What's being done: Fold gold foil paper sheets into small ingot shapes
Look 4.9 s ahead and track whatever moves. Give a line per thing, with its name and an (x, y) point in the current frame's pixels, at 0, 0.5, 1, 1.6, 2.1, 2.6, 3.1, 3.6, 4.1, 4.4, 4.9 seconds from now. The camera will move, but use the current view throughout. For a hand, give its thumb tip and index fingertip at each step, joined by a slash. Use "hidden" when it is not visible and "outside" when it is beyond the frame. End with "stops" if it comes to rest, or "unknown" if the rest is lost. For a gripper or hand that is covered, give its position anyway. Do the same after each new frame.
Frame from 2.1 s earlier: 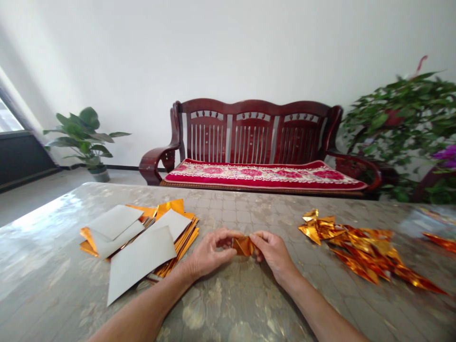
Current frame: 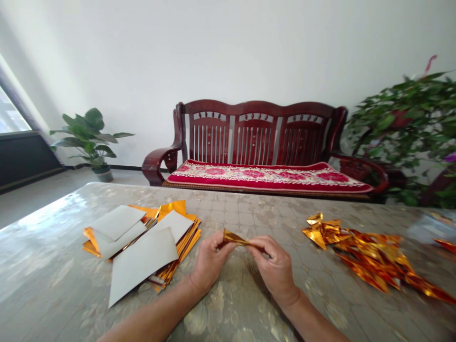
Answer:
left hand: (235, 242)/(237, 243) (234, 242)/(227, 226) (233, 238)/(230, 242) (232, 236)/(224, 243) (232, 233)/(225, 239) (242, 245)/(239, 237) (233, 236)/(237, 231) (238, 241)/(245, 244) (242, 247)/(249, 246) (240, 246)/(247, 246) (240, 247)/(246, 251)
right hand: (250, 245)/(247, 247) (246, 246)/(241, 242) (245, 245)/(242, 244) (245, 247)/(244, 254) (245, 246)/(246, 255) (249, 242)/(246, 244) (230, 254)/(233, 252) (248, 238)/(248, 233) (243, 239)/(242, 242) (244, 236)/(246, 243) (243, 238)/(245, 245)

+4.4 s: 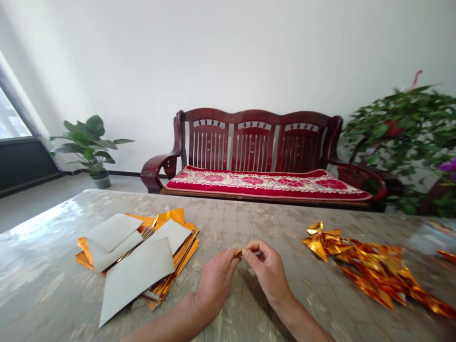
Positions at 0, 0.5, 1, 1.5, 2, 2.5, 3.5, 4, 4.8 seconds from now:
folded gold foil paper: (238, 253) (239, 255) (237, 262) (236, 264) (238, 262) (236, 266) (236, 263) (236, 269) (234, 263)
left hand: (239, 257)/(247, 257) (239, 258)/(245, 262) (236, 254)/(243, 259) (236, 258)/(243, 258) (235, 259)/(240, 263) (236, 255)/(235, 271) (233, 251)/(234, 257) (235, 255)/(240, 261) (229, 247)/(230, 257)
right hand: (244, 247)/(246, 254) (242, 248)/(244, 256) (241, 251)/(243, 256) (240, 251)/(241, 252) (244, 251)/(241, 256) (242, 252)/(239, 257) (242, 251)/(237, 251) (240, 252)/(237, 257) (246, 248)/(239, 242)

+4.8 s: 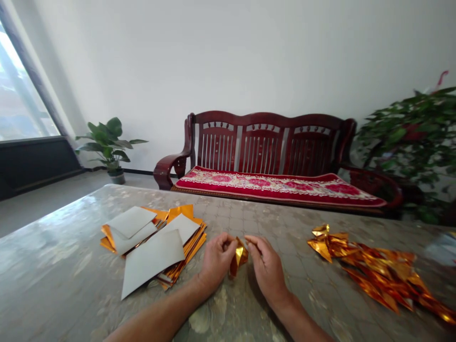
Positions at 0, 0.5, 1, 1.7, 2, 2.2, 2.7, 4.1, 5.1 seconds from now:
folded gold foil paper: (239, 256) (244, 261) (253, 268) (242, 245) (240, 247) (239, 248) (243, 250) (241, 249) (246, 251)
left hand: (235, 241)/(235, 251) (241, 241)/(237, 256) (248, 250)/(245, 253) (234, 235)/(230, 243) (234, 234)/(230, 243) (235, 233)/(230, 243) (243, 244)/(244, 239) (239, 243)/(240, 250) (237, 252)/(238, 250)
right hand: (251, 243)/(245, 238) (245, 243)/(244, 254) (242, 252)/(241, 259) (251, 241)/(250, 233) (250, 242)/(248, 242) (249, 240)/(248, 249) (251, 240)/(251, 251) (251, 242)/(250, 240) (258, 248)/(254, 249)

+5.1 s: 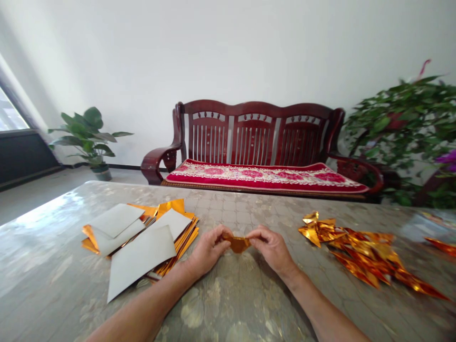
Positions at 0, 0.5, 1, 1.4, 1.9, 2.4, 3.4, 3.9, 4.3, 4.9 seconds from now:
left hand: (230, 244)/(231, 243) (227, 245)/(231, 244) (224, 243)/(227, 247) (228, 244)/(229, 250) (227, 246)/(236, 250) (230, 248)/(237, 255) (230, 249)/(235, 255) (228, 244)/(231, 241) (228, 242)/(230, 246) (225, 241)/(225, 245)
right hand: (251, 239)/(246, 240) (248, 244)/(242, 242) (247, 251)/(242, 251) (249, 245)/(243, 250) (246, 248)/(236, 251) (245, 248)/(235, 250) (243, 248)/(236, 251) (244, 246)/(238, 235) (242, 244)/(234, 243) (243, 244)/(242, 249)

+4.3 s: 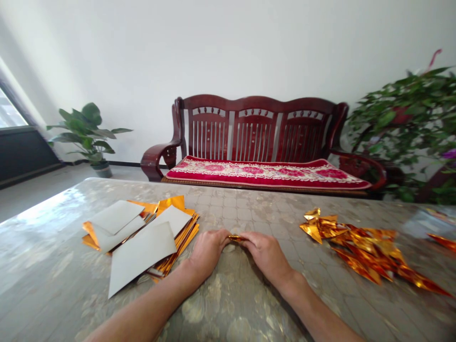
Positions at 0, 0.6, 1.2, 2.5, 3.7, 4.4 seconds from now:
right hand: (243, 241)/(235, 239) (244, 240)/(243, 245) (245, 241)/(236, 234) (248, 240)/(241, 241) (251, 243)/(238, 233) (249, 242)/(239, 240)

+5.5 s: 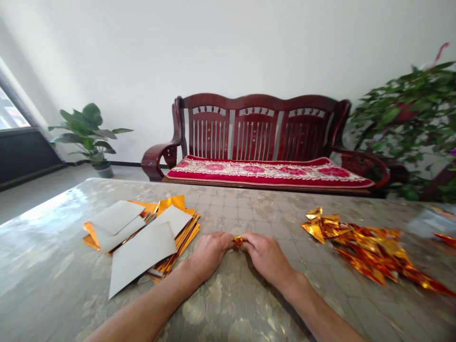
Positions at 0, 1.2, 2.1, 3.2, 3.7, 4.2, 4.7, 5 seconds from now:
folded gold foil paper: (239, 241) (239, 251) (233, 233) (235, 238) (236, 236) (238, 235) (235, 238) (234, 236)
left hand: (231, 243)/(230, 252) (231, 252)/(234, 259) (232, 238)/(235, 227) (231, 235)/(229, 241) (232, 233)/(234, 231) (225, 236)/(234, 238) (228, 238)/(233, 242) (226, 237)/(231, 240)
right hand: (245, 243)/(237, 244) (241, 247)/(235, 255) (244, 239)/(237, 228) (246, 239)/(237, 230) (245, 238)/(238, 233) (249, 237)/(243, 235) (246, 243)/(239, 240) (249, 243)/(239, 235)

